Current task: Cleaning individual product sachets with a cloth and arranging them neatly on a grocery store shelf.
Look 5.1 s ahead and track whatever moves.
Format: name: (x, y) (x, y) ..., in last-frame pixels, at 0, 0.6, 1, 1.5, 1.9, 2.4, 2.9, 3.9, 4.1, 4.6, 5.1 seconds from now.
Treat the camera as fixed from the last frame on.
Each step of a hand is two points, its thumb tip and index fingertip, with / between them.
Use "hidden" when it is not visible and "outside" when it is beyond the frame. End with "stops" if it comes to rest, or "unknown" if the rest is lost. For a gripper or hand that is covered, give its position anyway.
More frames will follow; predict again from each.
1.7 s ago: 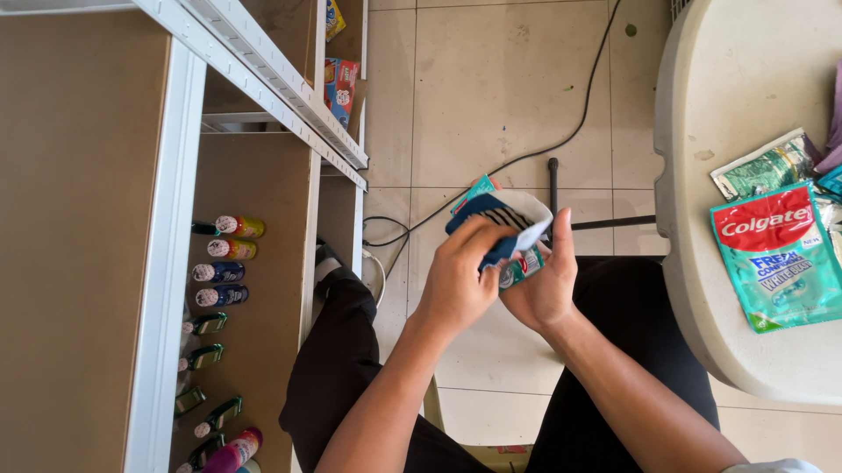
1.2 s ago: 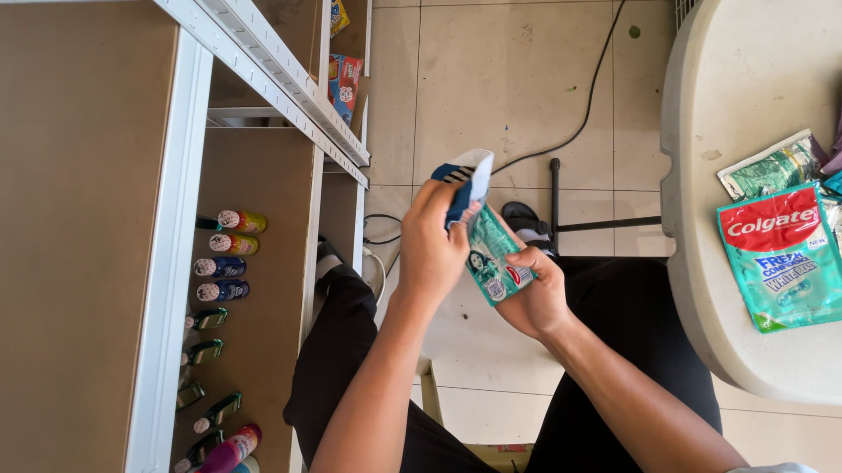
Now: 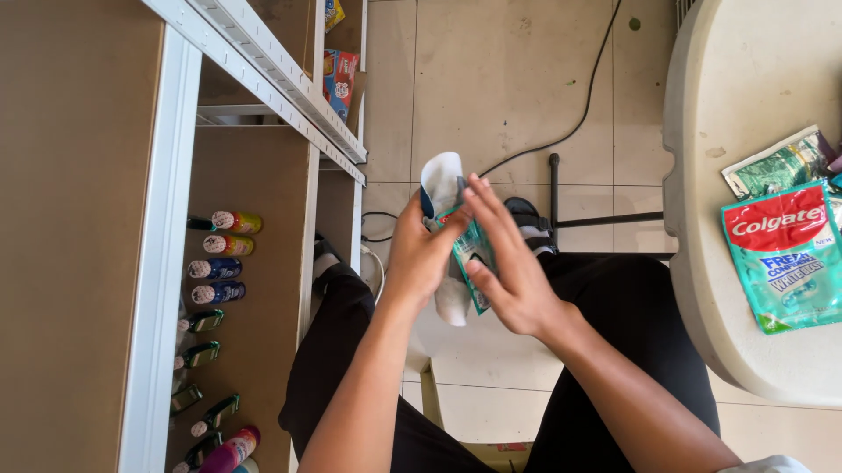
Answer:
blue and white striped cloth: (443, 217) (470, 234) (477, 250) (467, 254) (467, 218) (476, 219) (474, 219) (510, 247) (506, 253) (505, 226) (461, 183)
teal and red Colgate sachet: (471, 256) (504, 250) (511, 234) (498, 246) (491, 259) (499, 261) (502, 261) (490, 214) (496, 213) (508, 242) (498, 251)
left hand: (477, 212)/(466, 197) (485, 204)/(479, 205) (499, 225)/(486, 231) (485, 228)/(472, 239) (494, 230)/(487, 219) (501, 238)/(497, 227) (491, 240)/(493, 226) (521, 277)/(526, 263) (508, 281)/(514, 269) (513, 250)/(521, 238) (473, 204)/(470, 191)
right hand: (466, 262)/(462, 192) (526, 222)/(489, 173) (546, 207)/(493, 159) (528, 207)/(477, 166) (534, 199)/(464, 195) (540, 200)/(471, 172) (546, 199)/(472, 173) (559, 188)/(486, 162) (579, 187)/(498, 154) (578, 197)/(491, 165) (515, 233)/(491, 228)

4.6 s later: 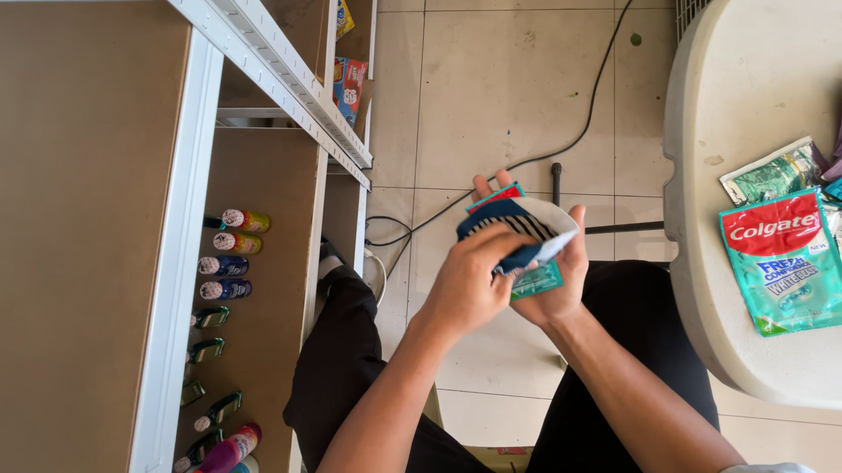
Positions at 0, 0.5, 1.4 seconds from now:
blue and white striped cloth: (518, 234) (475, 191) (439, 212)
teal and red Colgate sachet: (521, 250) (509, 260) (486, 243)
left hand: (526, 258)/(534, 246) (487, 212)/(484, 199) (460, 193)/(453, 212)
right hand: (591, 206)/(505, 175) (527, 242)/(503, 237) (502, 241)/(483, 208)

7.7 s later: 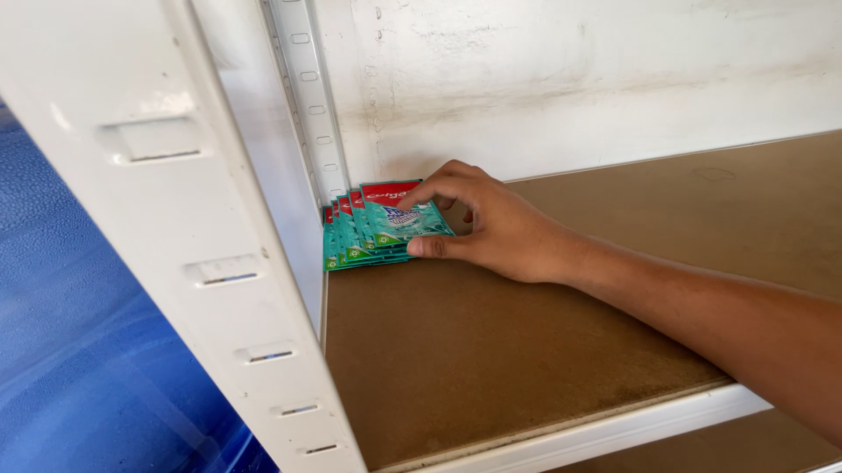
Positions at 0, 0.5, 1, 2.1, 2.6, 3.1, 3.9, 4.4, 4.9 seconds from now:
teal and red Colgate sachet: (403, 213) (446, 216) hidden hidden hidden hidden hidden hidden hidden
right hand: (414, 248)/(409, 214) (690, 325)/(641, 273) outside unknown

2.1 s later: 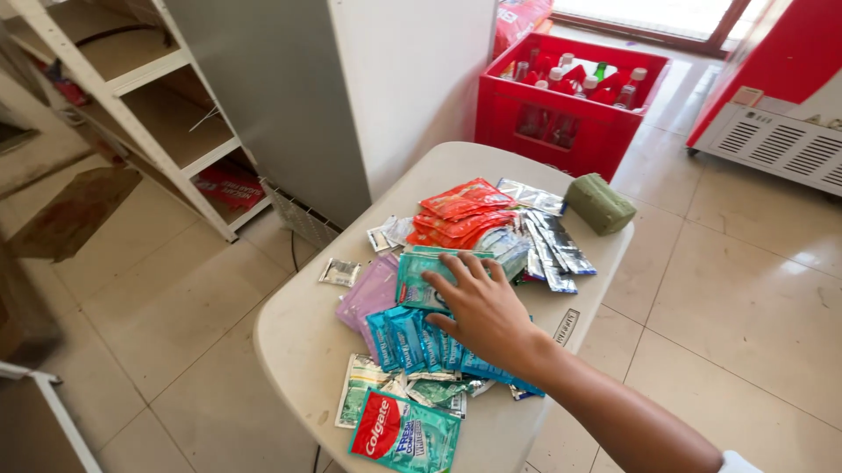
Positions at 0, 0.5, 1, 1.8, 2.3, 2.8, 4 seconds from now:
teal and red Colgate sachet: (437, 277) (434, 276) outside outside outside outside outside
right hand: (432, 314)/(426, 273) (434, 299)/(432, 291) (375, 467)/(368, 459) outside outside outside outside

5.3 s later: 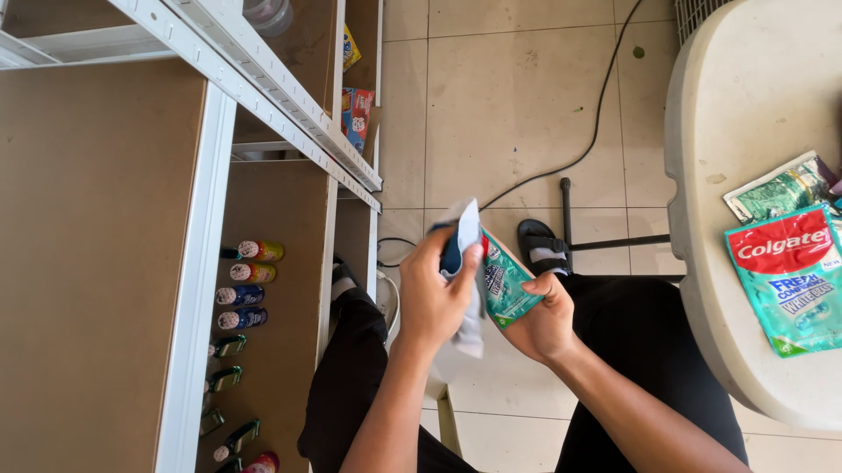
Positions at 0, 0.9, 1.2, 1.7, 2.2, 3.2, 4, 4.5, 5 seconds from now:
blue and white striped cloth: (463, 260) (469, 264) (471, 268) (463, 253) (478, 250) (510, 266) (513, 279) (516, 266) (506, 263)
teal and red Colgate sachet: (503, 280) (510, 277) (509, 279) (501, 278) (503, 285) (486, 246) (501, 243) (489, 246) (509, 257)
left hand: (481, 248)/(466, 234) (482, 243)/(472, 252) (482, 246)/(474, 253) (475, 243)/(471, 237) (495, 266)/(495, 257) (521, 290)/(525, 280) (511, 302)/(521, 291) (525, 287)/(530, 275) (514, 285)/(517, 273)
right hand: (530, 285)/(479, 251) (518, 293)/(479, 239) (527, 292)/(486, 217) (544, 245)/(477, 221) (551, 244)/(481, 236) (541, 240)/(495, 208) (560, 243)/(519, 202) (547, 253)/(514, 214) (568, 242)/(519, 207)

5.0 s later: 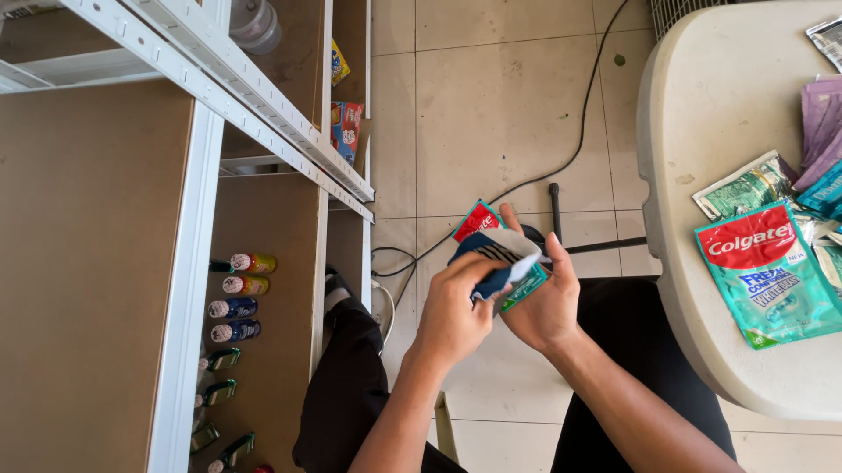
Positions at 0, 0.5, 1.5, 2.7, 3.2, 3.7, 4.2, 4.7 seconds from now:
blue and white striped cloth: (497, 260) (509, 275) (466, 270) (496, 301) (503, 320) (480, 287) (458, 247) (432, 231)
teal and red Colgate sachet: (500, 255) (496, 237) (507, 261) (504, 245) (499, 233) (500, 249) (499, 261) (491, 259)
left hand: (506, 281)/(508, 270) (500, 300)/(521, 288) (472, 238)/(464, 248) (511, 268)/(493, 289) (528, 293)/(507, 302) (486, 257)/(480, 252) (471, 247)/(467, 239) (442, 232)/(440, 224)
right hand: (557, 237)/(508, 205) (573, 231)/(512, 201) (527, 277)/(485, 259) (532, 266)/(501, 260) (533, 247)/(520, 250) (537, 260)/(495, 244) (546, 265)/(495, 247) (544, 262)/(497, 247)

